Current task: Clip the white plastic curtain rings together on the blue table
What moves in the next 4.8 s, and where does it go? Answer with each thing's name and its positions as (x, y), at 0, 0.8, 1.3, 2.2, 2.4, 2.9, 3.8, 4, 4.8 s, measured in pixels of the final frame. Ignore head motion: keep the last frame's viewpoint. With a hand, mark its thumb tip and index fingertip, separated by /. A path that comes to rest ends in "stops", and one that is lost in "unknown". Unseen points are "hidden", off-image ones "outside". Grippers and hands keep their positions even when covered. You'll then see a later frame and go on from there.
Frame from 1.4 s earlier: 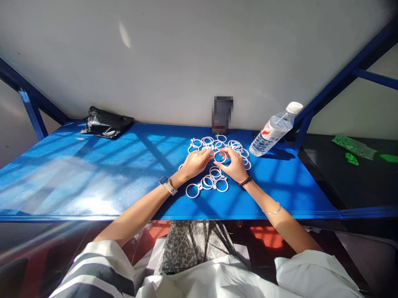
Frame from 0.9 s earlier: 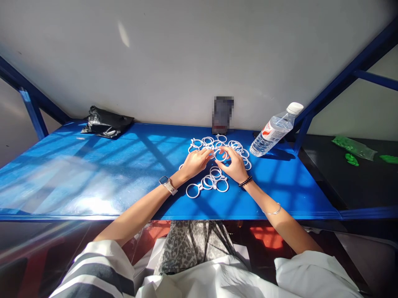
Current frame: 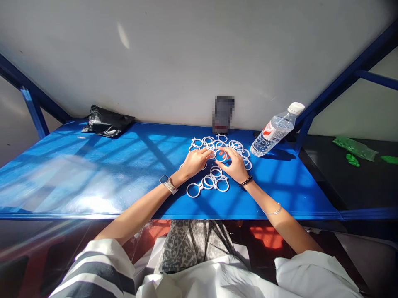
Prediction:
left hand: (209, 156)/(211, 155) (210, 156)/(211, 156) (212, 157)/(214, 156) (217, 155)/(215, 158) (217, 156)/(215, 157) (217, 156)/(213, 158) (211, 158)/(212, 158) stops

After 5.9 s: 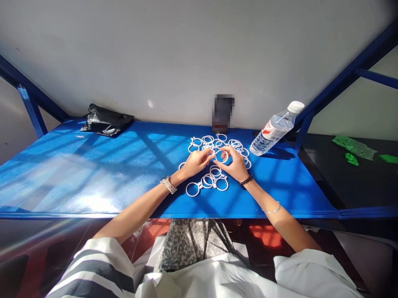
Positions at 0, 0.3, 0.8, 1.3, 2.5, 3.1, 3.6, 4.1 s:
white plastic curtain ring: (221, 156) (222, 157) (218, 158) (212, 157) (213, 157) (213, 156) stops
left hand: (215, 156)/(212, 159) (218, 156)/(213, 163) (218, 154)/(214, 160) (216, 153)/(214, 156) (214, 155)/(214, 155) (215, 154)/(214, 149) (216, 157)/(219, 149) (215, 156)/(219, 148)
right hand: (215, 160)/(219, 150) (215, 161)/(221, 151) (213, 162)/(216, 153) (217, 158)/(215, 157) (219, 158)/(217, 151) (220, 155)/(215, 149) stops

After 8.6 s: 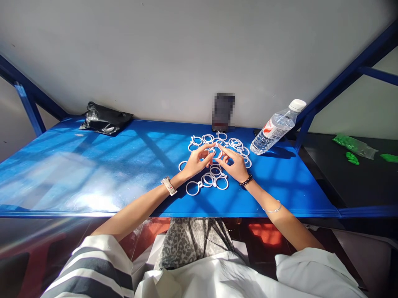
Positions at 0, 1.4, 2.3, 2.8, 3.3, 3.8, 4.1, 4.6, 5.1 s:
left hand: (216, 154)/(217, 144) (214, 155)/(217, 145) (211, 154)/(217, 143) (212, 152)/(217, 146) (213, 153)/(218, 148) (215, 157)/(221, 148) (217, 159)/(222, 149) (217, 161)/(222, 150) (218, 163)/(223, 149)
right hand: (217, 158)/(215, 145) (222, 156)/(216, 146) (220, 157)/(215, 142) (221, 157)/(213, 144) (222, 155)/(214, 147) (224, 151)/(219, 150) (223, 152)/(222, 152) (222, 152)/(221, 147) (221, 153)/(220, 150)

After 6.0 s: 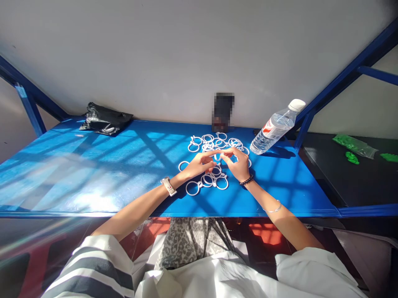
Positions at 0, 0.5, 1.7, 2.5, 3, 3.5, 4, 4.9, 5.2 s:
left hand: (219, 164)/(223, 152) (218, 163)/(223, 152) (218, 157)/(219, 153) (217, 157)/(212, 159) (216, 158)/(214, 158) stops

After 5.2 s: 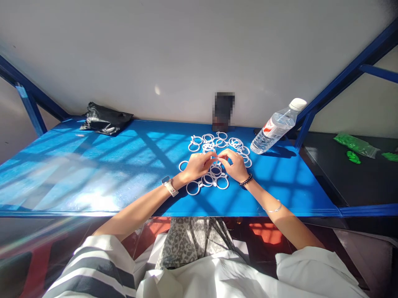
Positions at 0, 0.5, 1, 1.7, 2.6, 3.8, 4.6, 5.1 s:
right hand: (218, 157)/(218, 160) (218, 156)/(216, 156) (219, 155)/(215, 153) (218, 155)/(217, 155) (219, 157)/(211, 152) (219, 156)/(218, 158) stops

